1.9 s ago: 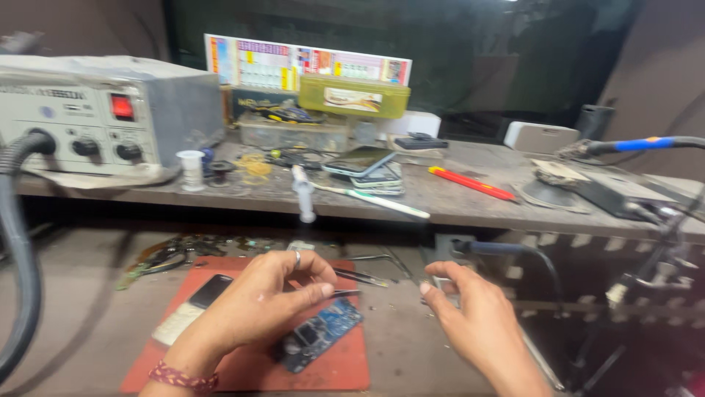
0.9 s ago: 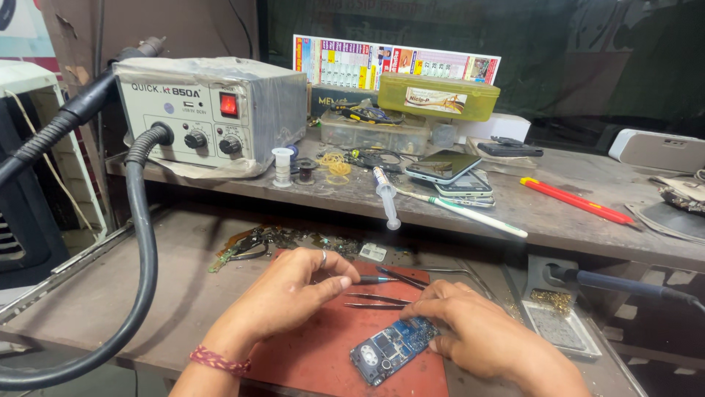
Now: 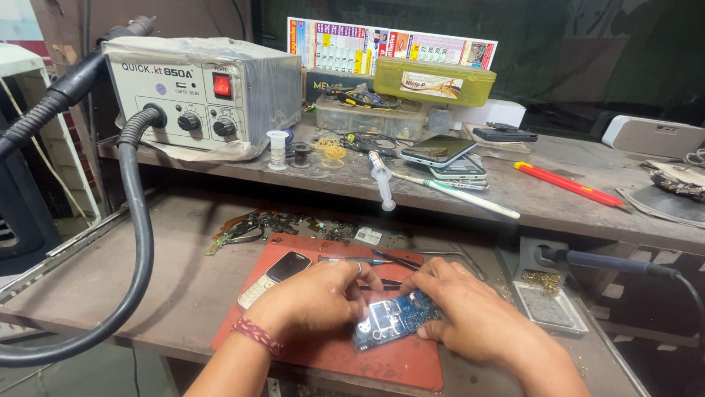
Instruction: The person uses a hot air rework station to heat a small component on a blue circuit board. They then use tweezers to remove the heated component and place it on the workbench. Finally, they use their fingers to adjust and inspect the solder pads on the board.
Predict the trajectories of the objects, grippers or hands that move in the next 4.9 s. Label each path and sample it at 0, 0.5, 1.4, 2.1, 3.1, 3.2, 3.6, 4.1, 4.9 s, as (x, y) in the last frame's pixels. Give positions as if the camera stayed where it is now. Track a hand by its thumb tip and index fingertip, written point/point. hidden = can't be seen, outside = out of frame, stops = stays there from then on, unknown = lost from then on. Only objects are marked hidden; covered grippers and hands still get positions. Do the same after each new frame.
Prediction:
blue circuit board: (398, 319) (375, 324) stops
left hand: (357, 307)/(373, 292) (346, 301)/(359, 288) (353, 290)/(360, 273) (358, 288)/(360, 276) (340, 292)/(344, 288) (339, 290)/(343, 287) (342, 287)/(346, 283) (346, 283)/(351, 283) (348, 294)/(354, 288)
right hand: (419, 339)/(404, 290) (418, 308)/(401, 278) (457, 303)/(445, 294) (454, 301)/(454, 298) (346, 301)/(344, 281) (348, 300)/(346, 282) (350, 301)/(350, 282) (354, 295)/(353, 278) (367, 294)/(367, 282)

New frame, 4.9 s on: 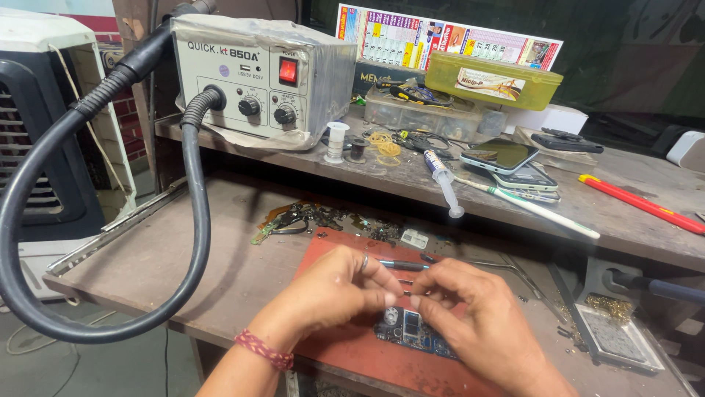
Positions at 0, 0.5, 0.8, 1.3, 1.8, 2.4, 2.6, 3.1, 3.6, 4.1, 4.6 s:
blue circuit board: (420, 333) (423, 333) (415, 335) (402, 335) (389, 338) (383, 349) (383, 352) (383, 354) (404, 354) stops
tiny metal component: (405, 293) hidden hidden hidden hidden hidden (387, 334) (371, 361) (383, 338) (394, 316) (405, 294)
left hand: (394, 300)/(399, 294) (374, 326)/(391, 309) (374, 328)/(391, 310) (376, 328)/(388, 308) (378, 319)/(385, 308) (374, 333)/(376, 326) (375, 337)/(375, 327) (372, 335)/(376, 329) (367, 368)/(372, 357) (392, 318)/(390, 313) (397, 291)/(396, 285)
right hand: (418, 303)/(417, 290) (430, 307)/(427, 301) (413, 321)/(419, 320) (411, 331)/(414, 329) (407, 337)/(400, 332) (401, 343)/(398, 339) (405, 341)/(393, 325) (399, 342)/(394, 326) (396, 330)/(397, 317) (406, 315)/(397, 300) (416, 302)/(410, 289)

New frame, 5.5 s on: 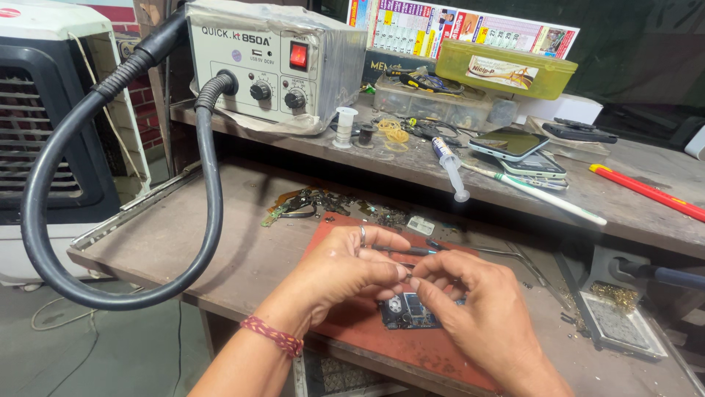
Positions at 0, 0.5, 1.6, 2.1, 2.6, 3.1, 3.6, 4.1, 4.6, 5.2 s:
blue circuit board: (420, 312) (420, 312) (411, 319) (403, 324) (395, 322) (394, 325) (398, 328) (403, 326) (408, 326) (420, 324)
tiny metal component: (409, 277) (404, 290) hidden hidden hidden hidden hidden hidden hidden (409, 302)
left hand: (399, 275)/(403, 248) (396, 282)/(398, 253) (381, 319)/(389, 287) (381, 318)/(389, 284) (385, 314)/(389, 283) (380, 312)/(386, 283) (384, 316)/(391, 279) (385, 309)/(389, 281) (386, 318)/(390, 284) (399, 299)/(402, 265)
right hand: (419, 287)/(418, 273) (411, 301)/(407, 281) (414, 311)/(412, 294) (414, 324)/(396, 306) (413, 327)/(396, 307) (414, 330)/(398, 310) (414, 326)/(399, 309) (413, 327)/(403, 307) (415, 319)/(405, 304) (413, 305)/(413, 294)

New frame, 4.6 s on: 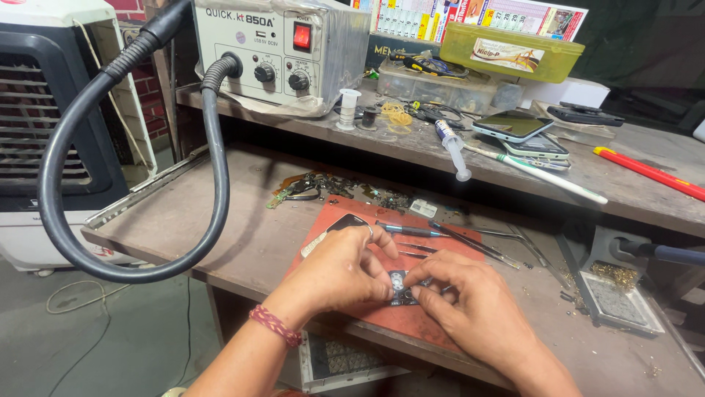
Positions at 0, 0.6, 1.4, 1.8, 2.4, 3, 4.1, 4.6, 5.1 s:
blue circuit board: (408, 289) (415, 291) (424, 289) (424, 290) (425, 290) (425, 289) (425, 289) (438, 300) (444, 310)
left hand: (387, 294)/(392, 261) (400, 275)/(403, 243) (392, 275)/(400, 251) (392, 284)/(401, 260) (401, 279)/(406, 258) (399, 300)/(407, 261) (395, 303)/(408, 263) (396, 306)/(413, 268) (400, 295)/(422, 270)
right hand: (416, 294)/(407, 280) (414, 281)/(414, 270) (440, 270)/(445, 279) (439, 273)/(441, 275) (429, 274)/(433, 275) (429, 275)/(434, 277) (430, 272)/(433, 274) (445, 268)/(448, 277) (435, 282)/(438, 286)

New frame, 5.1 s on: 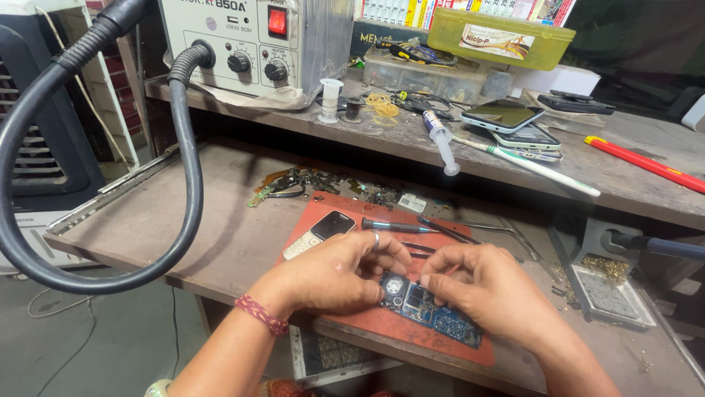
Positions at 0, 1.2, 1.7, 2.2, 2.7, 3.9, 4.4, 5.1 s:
blue circuit board: (431, 311) (427, 313) (426, 311) (425, 312) (426, 312) (425, 313) (427, 313) (448, 306)
left hand: (385, 297)/(408, 270) (380, 287)/(407, 264) (374, 273)/(406, 260) (375, 277)/(404, 262) (377, 277)/(405, 261) (376, 282)/(403, 256) (380, 309)/(402, 257) (404, 295)/(430, 254)
right hand: (422, 282)/(425, 285) (407, 285)/(408, 286) (402, 282)/(408, 288) (397, 282)/(408, 288) (396, 282)/(407, 287) (400, 285)/(397, 277) (399, 284)/(400, 275) (429, 279)/(430, 272)

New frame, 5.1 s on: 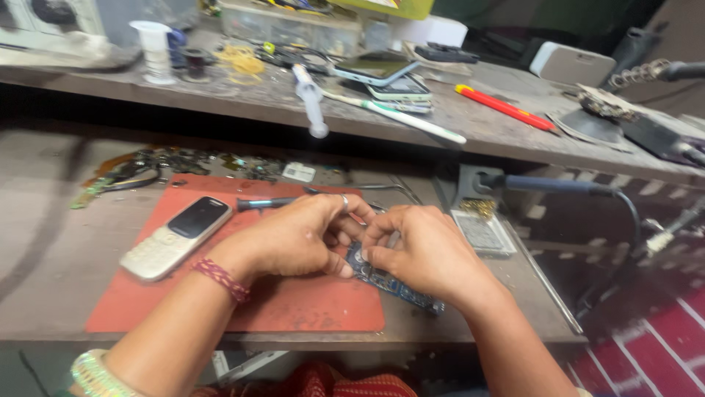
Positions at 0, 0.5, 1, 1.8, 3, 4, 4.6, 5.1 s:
blue circuit board: (391, 283) (405, 274) (418, 276) (415, 272) (417, 272) (417, 276) (430, 283) (427, 285)
left hand: (344, 277)/(371, 229) (374, 280)/(400, 229) (396, 283)/(424, 236) (396, 280)/(421, 236) (400, 283)/(423, 237) (397, 282)/(423, 246) stops
right hand: (370, 257)/(371, 249) (397, 257)/(399, 249) (413, 261)/(419, 258) (414, 257)/(420, 254) (418, 256)/(423, 254) (423, 262)/(421, 255) (420, 256)/(420, 250) (420, 263)/(422, 258)

